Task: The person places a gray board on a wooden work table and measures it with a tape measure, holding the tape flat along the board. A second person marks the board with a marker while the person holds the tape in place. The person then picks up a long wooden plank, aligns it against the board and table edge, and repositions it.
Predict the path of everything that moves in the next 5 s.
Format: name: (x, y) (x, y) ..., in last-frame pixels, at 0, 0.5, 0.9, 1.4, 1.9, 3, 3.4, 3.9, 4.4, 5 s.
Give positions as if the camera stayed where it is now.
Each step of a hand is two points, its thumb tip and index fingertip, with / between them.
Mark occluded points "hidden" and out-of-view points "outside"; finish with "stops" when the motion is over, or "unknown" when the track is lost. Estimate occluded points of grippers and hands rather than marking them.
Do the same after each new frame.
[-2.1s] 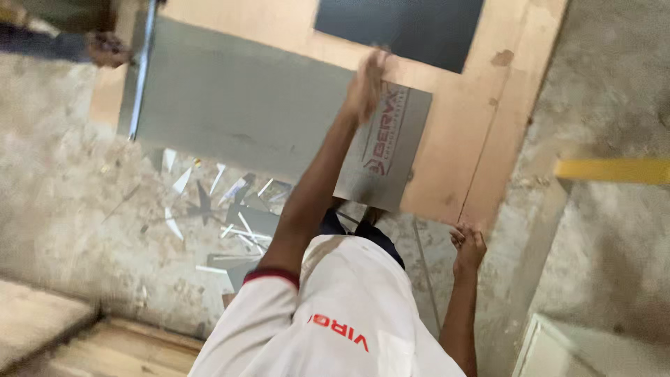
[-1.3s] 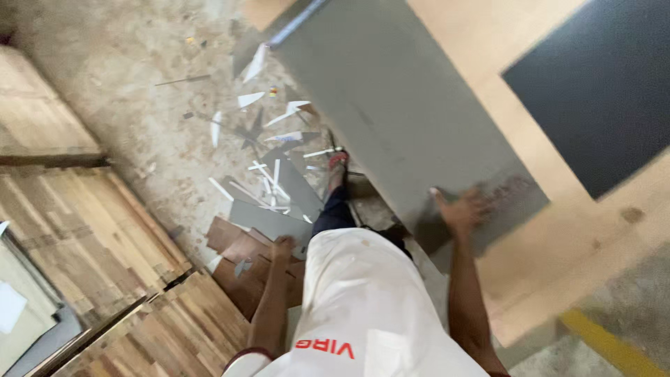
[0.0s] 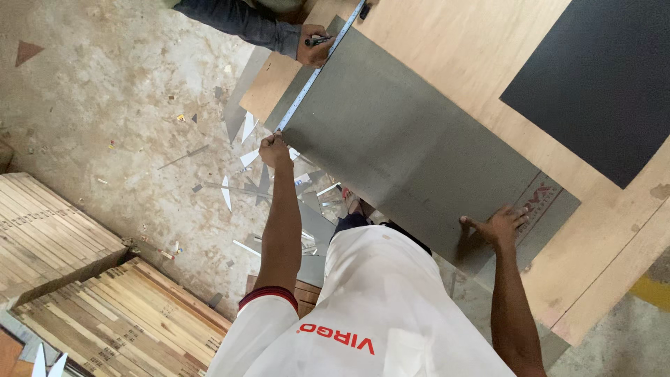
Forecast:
gray laminate board with BERYX logo: (421, 152) (421, 152) (421, 152) (421, 152) (424, 169) (488, 249) (505, 251) stops
steel tape measure: (319, 68) (316, 74) (318, 72) (327, 89) (462, 182) (464, 220) (469, 217) (472, 215) (474, 210) (482, 205)
left hand: (277, 125)/(277, 130) (277, 124)/(276, 130) (277, 123)/(276, 131) (271, 134)/(277, 135) (351, 227)/(355, 228) (432, 255)/(425, 256) stops
right hand: (456, 218)/(513, 202) (458, 218)/(514, 201) (456, 217)/(512, 200) (458, 218)/(516, 199) (448, 224)/(483, 200) (471, 235)/(491, 209) (472, 236)/(488, 212) stops

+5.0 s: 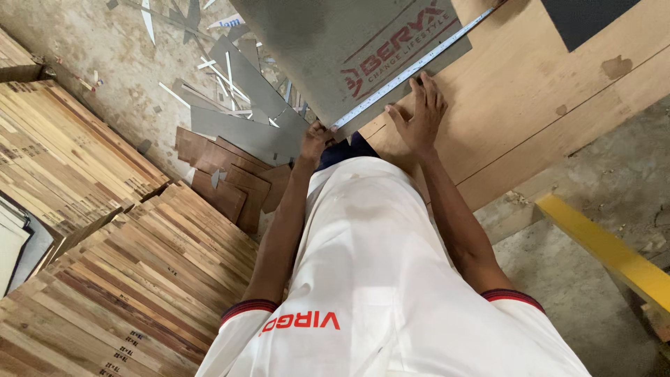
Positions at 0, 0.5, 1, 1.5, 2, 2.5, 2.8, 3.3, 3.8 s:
gray laminate board with black reverse face: (586, 17) (586, 17) (586, 17) (586, 17) (586, 17) (586, 17) (586, 17) (586, 17) outside
left hand: (340, 123)/(335, 120) (342, 122)/(339, 121) (346, 121)/(342, 123) (345, 119)/(342, 121) (341, 118)/(340, 121) (289, 135)/(292, 135) (290, 86)/(312, 76) (296, 73)/(316, 74) outside
right hand: (386, 105)/(411, 76) (387, 105)/(414, 76) (391, 103)/(418, 74) (390, 103)/(417, 72) (390, 102)/(417, 71) (397, 103)/(418, 73) (422, 78)/(444, 62) (525, 9)/outside outside/(609, 29)

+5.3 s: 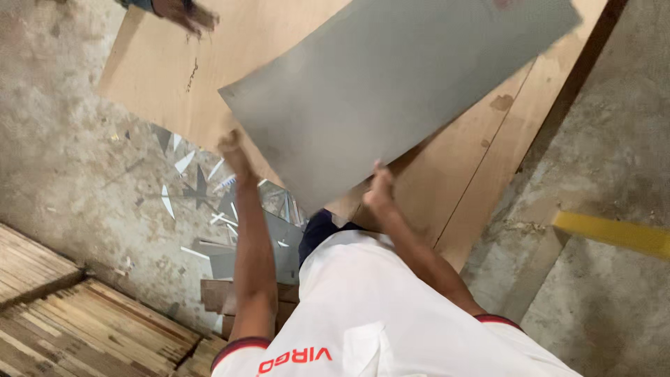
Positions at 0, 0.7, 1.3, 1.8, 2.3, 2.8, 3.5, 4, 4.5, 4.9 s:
gray laminate board with black reverse face: (393, 89) (330, 119) (281, 163) (212, 147) (154, 162) (154, 162) (154, 162) (159, 102) (233, 106) (255, 49)
left hand: (229, 120)/(238, 118) (275, 255)/(277, 252) (297, 180)/(268, 182) (286, 179)/(275, 172) (243, 223)/(236, 219) (257, 235)/(253, 232) (201, 172)/(201, 170) (200, 133)/(194, 144) (182, 151)/(181, 144) (178, 140)/(178, 151)
right hand: (373, 154)/(371, 165) (434, 136)/(461, 110) (392, 216)/(397, 189) (367, 205)/(376, 181) (368, 193)/(378, 177) (376, 191)/(385, 170) (303, 148)/(307, 118) (300, 161)/(318, 113) (296, 165)/(319, 116) (288, 166)/(313, 117)

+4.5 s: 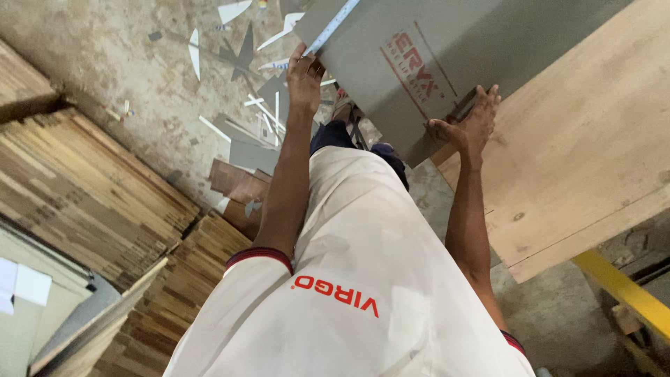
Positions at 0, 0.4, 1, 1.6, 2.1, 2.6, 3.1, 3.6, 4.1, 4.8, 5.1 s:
gray laminate board with black reverse face: (445, 47) outside stops
steel tape measure: (335, 25) outside outside outside outside outside outside outside (621, 75) outside outside
left hand: (311, 47)/(304, 29) (310, 26)/(303, 42) (310, 23)/(295, 40) (309, 21)/(294, 35) (306, 18)/(291, 32) (304, 19)/(288, 30) (304, 16)/(290, 28) (304, 14)/(289, 26) (358, 113)/(358, 114) (375, 138)/(367, 141) (372, 134)/(363, 136)
right hand: (424, 121)/(482, 78) (419, 122)/(478, 78) (416, 121)/(472, 79) (415, 118)/(467, 79) (409, 117)/(462, 79) (408, 117)/(459, 79) (407, 116)/(458, 78) (407, 114)/(458, 76) (407, 131)/(456, 88) (396, 132)/(446, 89) (389, 127)/(438, 87)

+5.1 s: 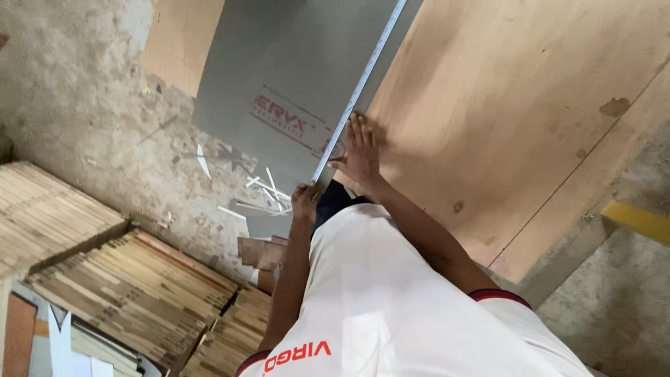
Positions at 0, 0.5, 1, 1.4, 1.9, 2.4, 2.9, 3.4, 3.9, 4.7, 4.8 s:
gray laminate board with black reverse face: (304, 63) (304, 63) (304, 63) (304, 63) (304, 63) (304, 63) (329, 33) (360, 40) (417, 82) (425, 95) (408, 96)
steel tape measure: (359, 90) (386, 53) (387, 52) (379, 58) (374, 62) (376, 73) (352, 83) (301, 116) (301, 116) hidden hidden
left hand: (313, 176)/(307, 179) (313, 173)/(314, 173) (314, 175)/(315, 174) (315, 177)/(314, 175) (315, 176)/(314, 175) (314, 172)/(314, 173) (316, 175)/(320, 176) (309, 183)/(320, 184) (299, 190)/(306, 192) (331, 231)/(337, 233) (332, 230)/(337, 229)
right hand: (326, 165)/(350, 118) (325, 165)/(347, 117) (325, 166)/(345, 120) (326, 167)/(346, 120) (326, 166)/(346, 119) (327, 163)/(347, 117) (353, 125)/(368, 122) (408, 126)/(425, 111) (511, 149)/(521, 126) (570, 99)/(568, 74) (562, 83)/(566, 63)

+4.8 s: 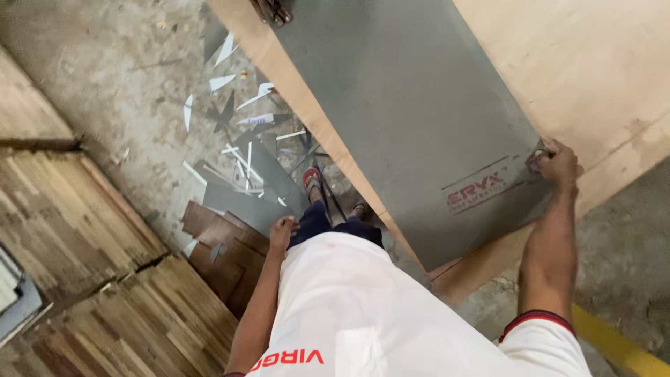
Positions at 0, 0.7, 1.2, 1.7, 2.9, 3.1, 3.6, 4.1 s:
gray laminate board with black reverse face: (408, 110) (383, 111) stops
left hand: (295, 210)/(299, 213) (278, 115)/(283, 118) (256, 74)/(262, 76) (276, 75)/(268, 85) (269, 74)/(267, 80) (270, 74)/(266, 82) (267, 74)/(261, 84) (267, 75)/(261, 85)
right hand: (533, 147)/(540, 132) (417, 185)/(457, 159) (424, 196)/(471, 176) (420, 194)/(473, 176) (413, 193)/(460, 177) stops

